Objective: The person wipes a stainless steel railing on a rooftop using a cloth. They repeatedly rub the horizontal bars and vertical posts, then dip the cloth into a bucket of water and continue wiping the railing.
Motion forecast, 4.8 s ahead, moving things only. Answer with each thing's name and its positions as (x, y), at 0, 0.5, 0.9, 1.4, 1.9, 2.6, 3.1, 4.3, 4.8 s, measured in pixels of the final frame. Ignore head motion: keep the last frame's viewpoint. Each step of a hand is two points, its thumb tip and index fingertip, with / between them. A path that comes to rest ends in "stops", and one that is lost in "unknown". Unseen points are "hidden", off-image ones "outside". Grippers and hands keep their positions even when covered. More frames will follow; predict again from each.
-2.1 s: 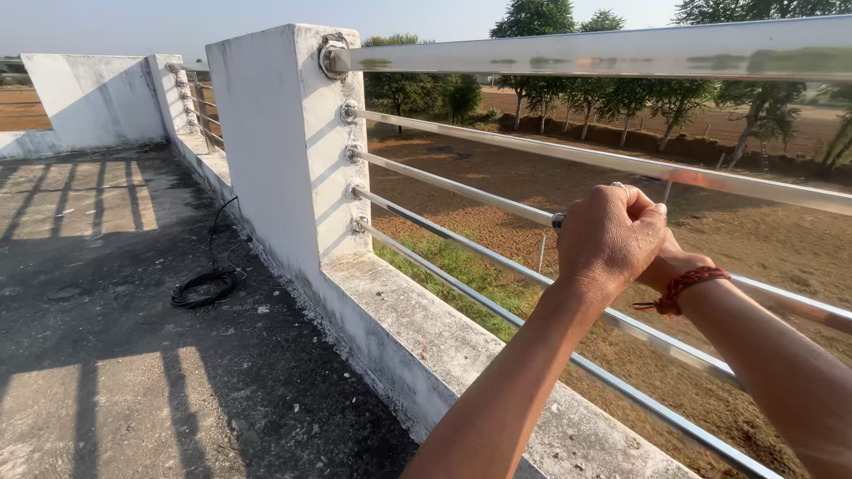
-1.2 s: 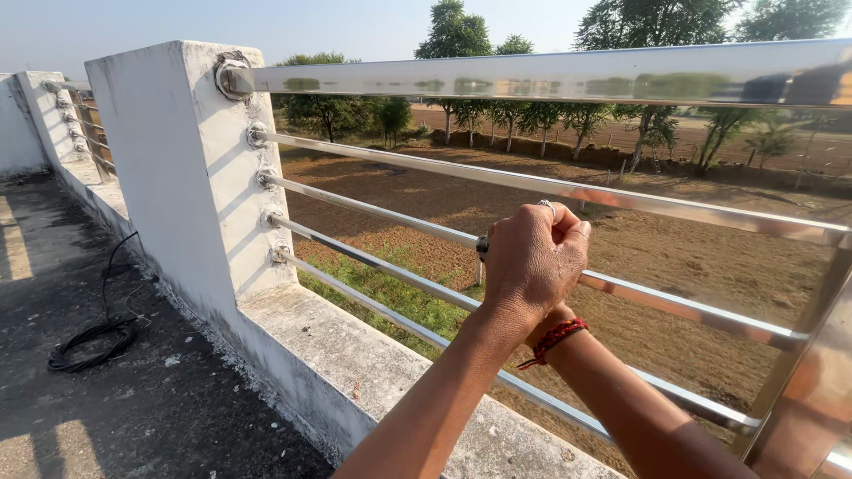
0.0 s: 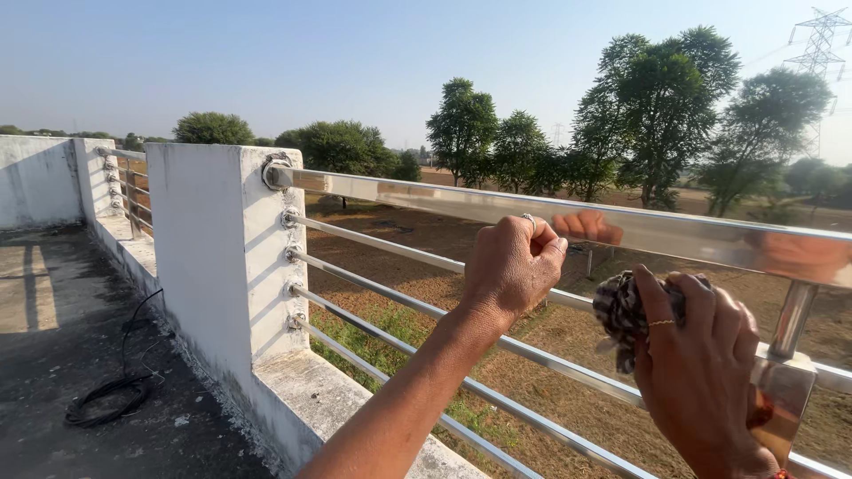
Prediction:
black and white checked cloth: (636, 311) (539, 294) (397, 249) (390, 242) (559, 298) (436, 262) (467, 257) (675, 222) (449, 167)
left hand: (562, 244)/(556, 259) (551, 230)/(544, 241) (474, 221)/(471, 229) (461, 221)/(457, 227) (523, 229)/(516, 237) (531, 216)/(529, 223) (554, 260)/(555, 263) (663, 88)/(656, 107) (604, 91)/(600, 105)
right hand: (639, 341)/(639, 283) (538, 300)/(544, 274) (395, 258)/(402, 238) (384, 261)/(393, 237) (567, 299)/(569, 268) (452, 278)/(473, 263) (478, 293)/(490, 268) (666, 240)/(658, 164) (438, 183)/(441, 165)

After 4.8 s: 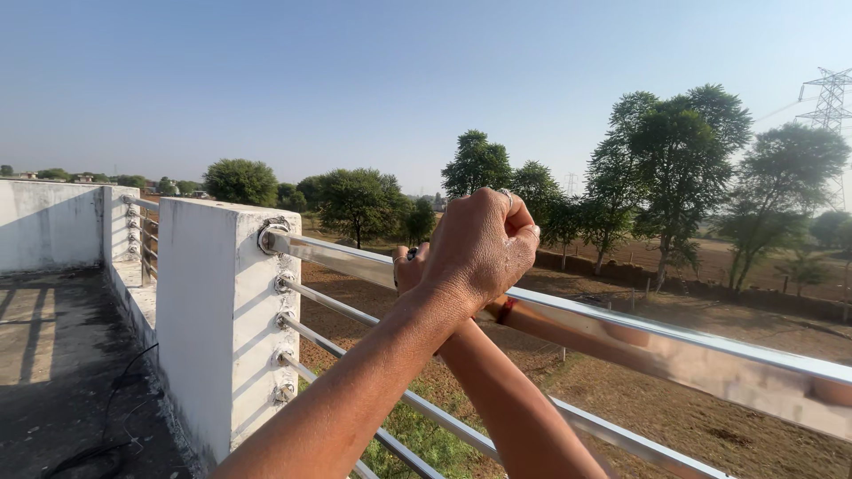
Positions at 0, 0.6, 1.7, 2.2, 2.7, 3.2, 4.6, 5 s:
black and white checked cloth: (414, 254) (496, 349) (435, 288) (489, 299) (754, 388) (622, 326) (317, 240) (328, 254)
left hand: (530, 226)/(528, 236) (520, 240)/(520, 246) (624, 214)/(617, 220) (616, 268)/(612, 275) (719, 294)/(715, 306) (581, 271)/(580, 279) (371, 224)/(375, 229) (381, 225)/(385, 233)
right hand: (402, 270)/(407, 252) (498, 315)/(489, 289) (451, 295)/(461, 273) (504, 327)/(508, 302) (755, 435)/(756, 330) (638, 384)/(602, 298) (317, 249)/(317, 242) (343, 263)/(343, 255)

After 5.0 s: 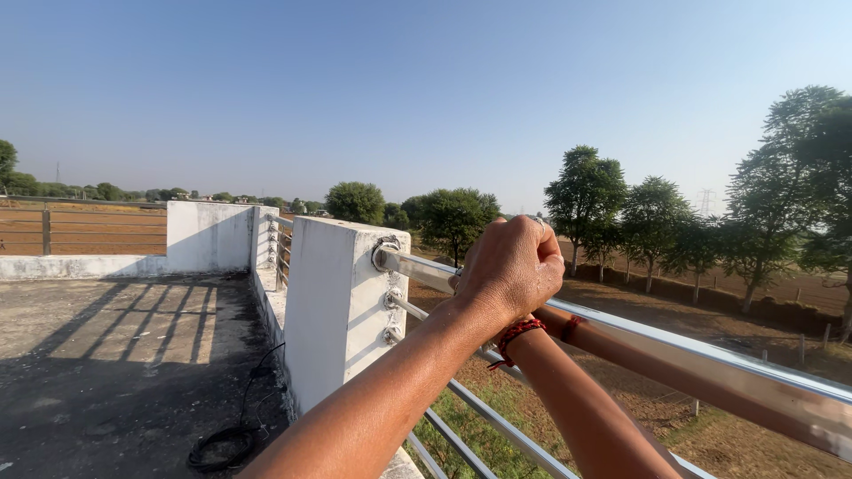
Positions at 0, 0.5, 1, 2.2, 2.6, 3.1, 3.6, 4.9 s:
black and white checked cloth: (457, 281) (744, 395) (650, 367) (647, 332) (834, 387) outside hidden hidden
left hand: (547, 256)/(551, 266) (715, 265)/(711, 271) (719, 267)/(720, 272) (640, 287)/(645, 296) (755, 313)/(761, 327) (348, 459)/(339, 450) unknown
right hand: (473, 292)/(473, 283) (725, 405)/(746, 356) (624, 352)/(636, 329) (578, 331)/(574, 305) (710, 411)/(704, 383) outside unknown

